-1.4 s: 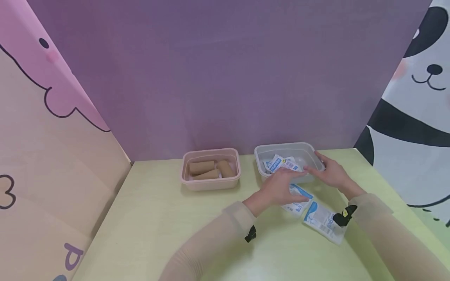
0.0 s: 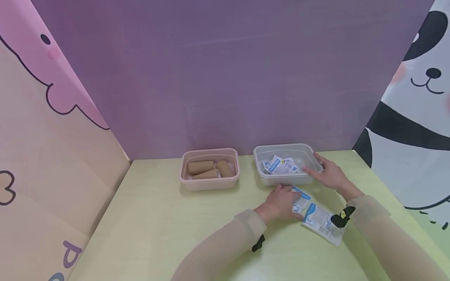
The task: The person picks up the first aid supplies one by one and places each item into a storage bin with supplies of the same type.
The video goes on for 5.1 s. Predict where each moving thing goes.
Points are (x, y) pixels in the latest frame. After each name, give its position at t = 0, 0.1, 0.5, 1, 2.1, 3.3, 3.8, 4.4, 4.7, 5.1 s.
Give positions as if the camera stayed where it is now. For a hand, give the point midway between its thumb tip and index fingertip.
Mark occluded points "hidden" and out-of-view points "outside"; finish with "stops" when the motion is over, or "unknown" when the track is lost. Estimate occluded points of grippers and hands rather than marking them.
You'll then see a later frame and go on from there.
white and blue dressing packet: (299, 201) (299, 202) (297, 200) (297, 199) (279, 171) (282, 157) (284, 157) (286, 161) stops
left hand: (309, 203) (307, 203) (304, 203) (304, 204) (285, 175) (288, 159) (292, 158) (294, 160) stops

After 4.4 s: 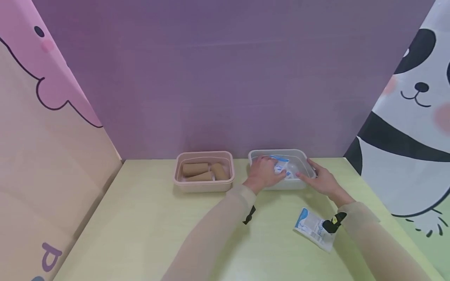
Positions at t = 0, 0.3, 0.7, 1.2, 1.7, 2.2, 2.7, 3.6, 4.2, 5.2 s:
white and blue dressing packet: (315, 229) (315, 229) (315, 229) (315, 229) (315, 229) (315, 229) (316, 228) (316, 232) (295, 211) (283, 176)
left hand: (288, 165) (288, 166) (289, 165) (298, 165) (316, 190) (321, 212) (328, 226) (320, 231) (301, 209) (289, 178)

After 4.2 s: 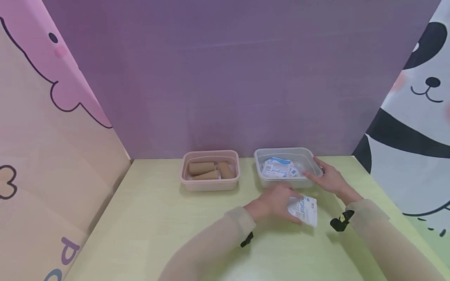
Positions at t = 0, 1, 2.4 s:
white and blue dressing packet: (302, 209) (289, 174) (290, 169)
left hand: (307, 208) (295, 177) (299, 166)

